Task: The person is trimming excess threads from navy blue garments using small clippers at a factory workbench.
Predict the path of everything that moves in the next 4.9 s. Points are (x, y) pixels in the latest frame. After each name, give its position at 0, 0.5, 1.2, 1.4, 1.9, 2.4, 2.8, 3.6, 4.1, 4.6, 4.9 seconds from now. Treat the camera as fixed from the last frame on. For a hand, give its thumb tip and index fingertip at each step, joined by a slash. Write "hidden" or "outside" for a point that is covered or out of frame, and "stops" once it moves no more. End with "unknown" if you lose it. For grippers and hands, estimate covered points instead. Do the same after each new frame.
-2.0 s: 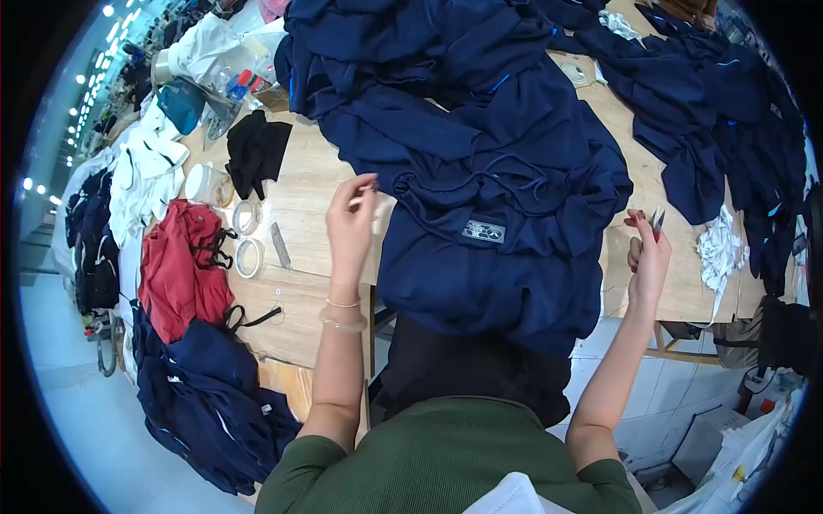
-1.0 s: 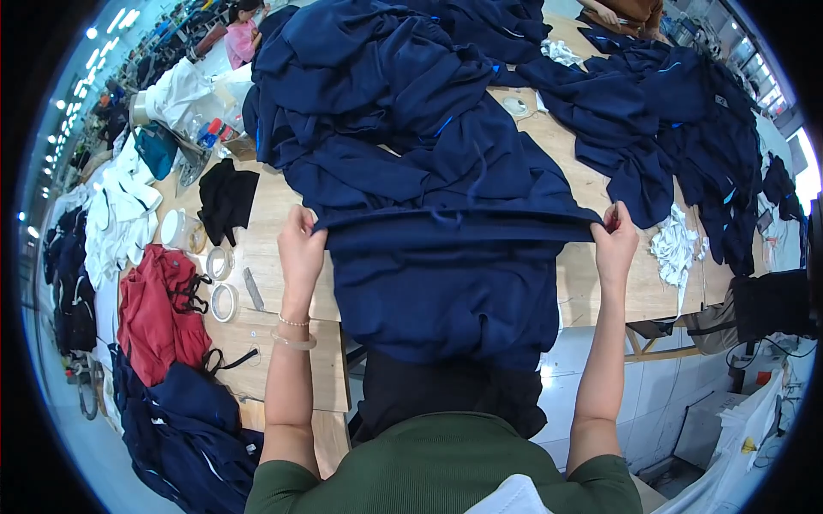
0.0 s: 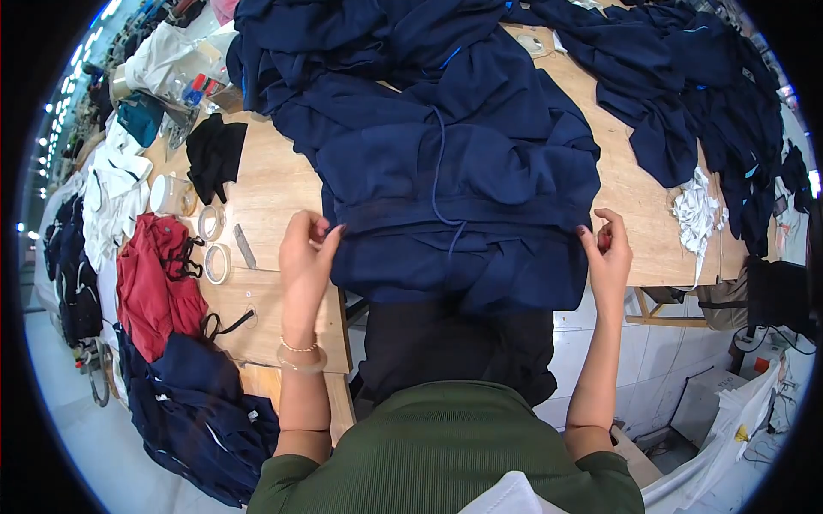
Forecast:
navy blue shorts with white stripe: (457, 193) (459, 179) (462, 183) (464, 179) (471, 180) (469, 178) (468, 178) (460, 180) (451, 176) (448, 170) (448, 169)
red-handled thread clippers: (604, 239) (610, 234) (590, 212) (599, 207) (608, 206) (588, 221) (584, 218) (526, 193) (533, 187) (530, 199) (524, 196)
left hand: (341, 232)/(323, 229) (422, 246)/(417, 240) (533, 267)/(542, 248) (561, 214)/(571, 196) (557, 192)/(554, 192) (555, 188)/(554, 189) (559, 192)/(558, 193) (417, 241)/(427, 233) (461, 198)/(470, 198) (472, 184)/(480, 178) (473, 184)/(483, 181)
right hand: (582, 229)/(595, 217) (594, 225)/(594, 218) (569, 202)/(569, 200) (575, 199)/(575, 201) (599, 210)/(602, 206) (582, 227)/(599, 220) (580, 222)/(594, 218) (504, 201)/(515, 171) (506, 194)/(504, 197) (523, 211)/(547, 201) (513, 208)/(539, 202)

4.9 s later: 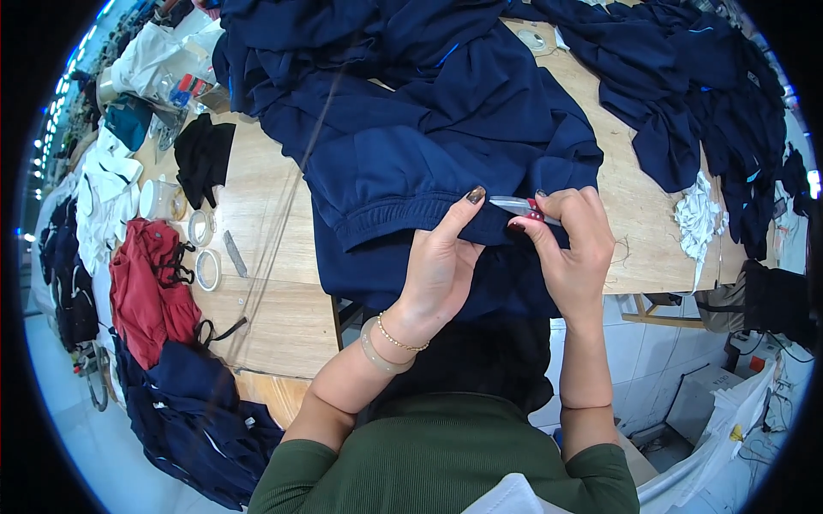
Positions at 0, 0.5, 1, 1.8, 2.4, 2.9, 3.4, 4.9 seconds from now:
navy blue shorts with white stripe: (446, 180) (447, 178) (447, 183) (443, 184) (446, 182) (441, 187) (450, 191) (445, 207)
red-handled thread clippers: (526, 208) (534, 204) (514, 215) (511, 182) (505, 186) (518, 175) (587, 245) (510, 271)
left hand: (473, 195)/(483, 192) (463, 193)/(482, 192) (461, 195)/(489, 201) (474, 185)/(476, 175) (465, 177)/(462, 181) (387, 156)/(405, 166) (356, 254)/(350, 227) (434, 275)/(417, 278)
right hand: (514, 221)/(542, 215) (523, 212)/(547, 208) (523, 201)/(512, 184) (495, 189)/(504, 181) (511, 195)/(523, 186) (520, 192)/(535, 169) (566, 245)/(583, 231) (480, 275)/(444, 254)

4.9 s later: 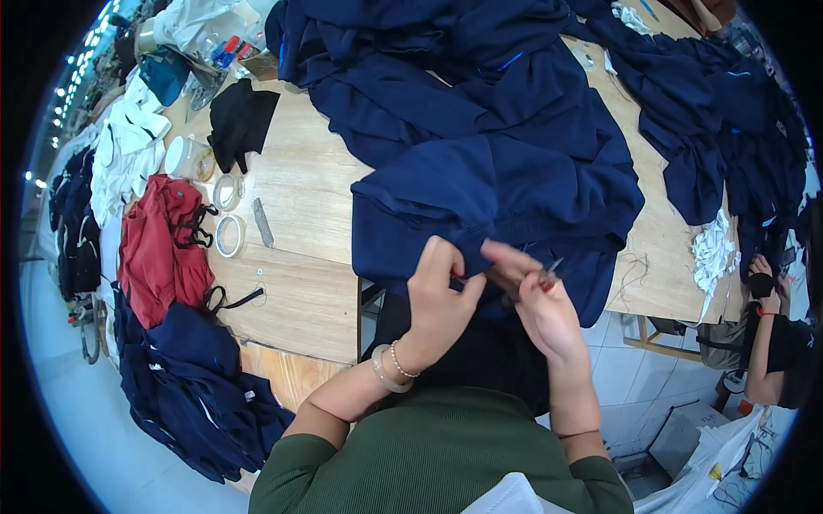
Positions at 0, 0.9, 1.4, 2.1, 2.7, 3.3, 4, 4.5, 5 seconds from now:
navy blue shorts with white stripe: (495, 206) (570, 131) (475, 203) (498, 213) (502, 215) (498, 211) (491, 209) stops
red-handled thread clippers: (549, 275) (611, 227) (633, 208) (621, 244) (609, 254) (606, 253) (633, 242) (592, 211) (590, 209)
left hand: (471, 270)/(455, 271) (267, 183)/(259, 150) (303, 212)/(311, 189) (559, 211)/(570, 190) (568, 201)/(571, 200) (557, 195)/(567, 191) (549, 195)/(556, 194) stops

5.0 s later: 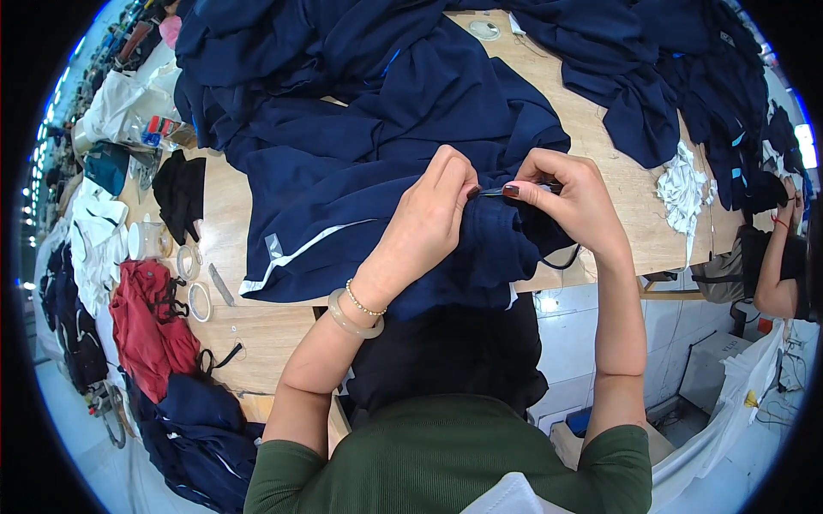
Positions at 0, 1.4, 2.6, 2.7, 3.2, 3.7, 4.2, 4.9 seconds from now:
red-handled thread clippers: (509, 191) (577, 202) (572, 222) (570, 222) (547, 225) (543, 210) (539, 197) (527, 181)
left hand: (463, 186)/(466, 183) (502, 219)/(504, 195) (489, 222)/(491, 212) (476, 215)/(478, 213) (499, 245)/(489, 220) (482, 223)/(474, 205) (466, 200)/(464, 198) (470, 179)/(469, 180)
right hand: (508, 191)/(526, 188) (553, 207)/(542, 202) (542, 221)/(535, 219) (542, 222)/(536, 219) (519, 223)/(517, 228) (509, 208)/(507, 221) (512, 194)/(507, 209) (527, 199)/(545, 173)

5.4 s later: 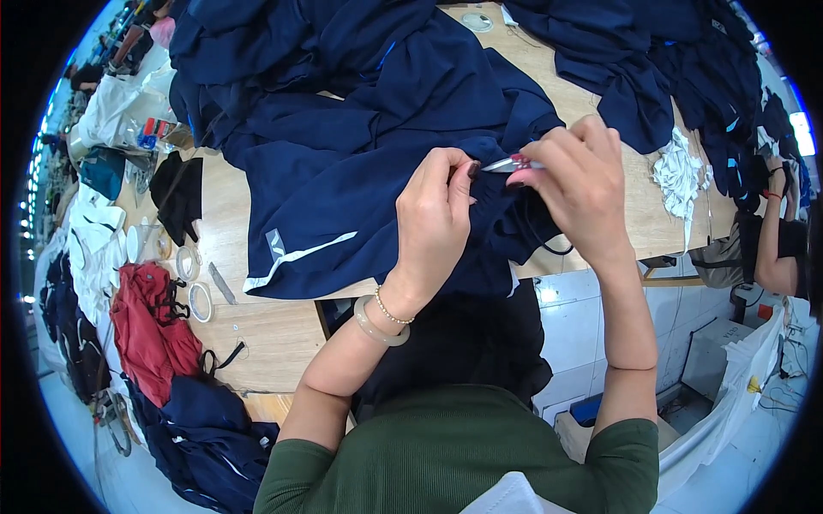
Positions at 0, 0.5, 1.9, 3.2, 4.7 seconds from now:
navy blue shorts with white stripe: (390, 215) (393, 217) (383, 217) (385, 218) (410, 213)
red-handled thread clippers: (514, 163) (537, 186) (513, 147) (521, 141) (589, 179)
left hand: (467, 165)/(465, 167) (421, 160)/(428, 157) (450, 169)/(448, 160) (424, 150)/(424, 151) (437, 190)/(434, 190)
right hand: (517, 177)/(536, 156) (514, 190)/(503, 195) (519, 160)/(530, 127) (532, 154)/(545, 136) (569, 174)/(568, 184)

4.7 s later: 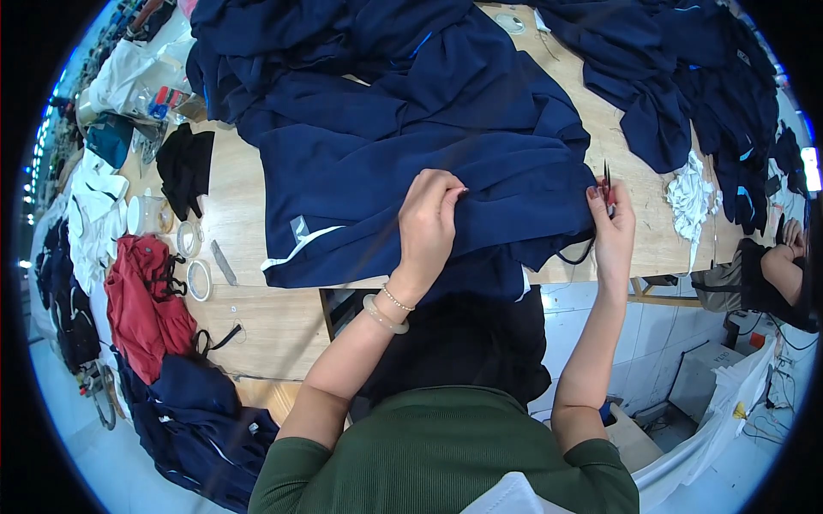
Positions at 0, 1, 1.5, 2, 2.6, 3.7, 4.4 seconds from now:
navy blue shorts with white stripe: (427, 208) (418, 203) (423, 207) (417, 209) (430, 183) (442, 182) (458, 181)
red-handled thread clippers: (608, 193) (478, 173) (626, 169) (606, 178) (636, 171) (433, 239) (626, 154)
left hand: (458, 188)/(456, 187) (438, 173)/(439, 176) (255, 193)/(267, 189) (281, 274)/(275, 268) (268, 214)/(285, 219) (352, 212)/(365, 156) (416, 231)/(421, 186)
right hand: (589, 186)/(587, 195) (486, 179)/(491, 164) (599, 159)/(614, 164) (580, 177)/(578, 181) (623, 163)/(619, 167) (415, 209)/(409, 192) (586, 133)/(589, 138)

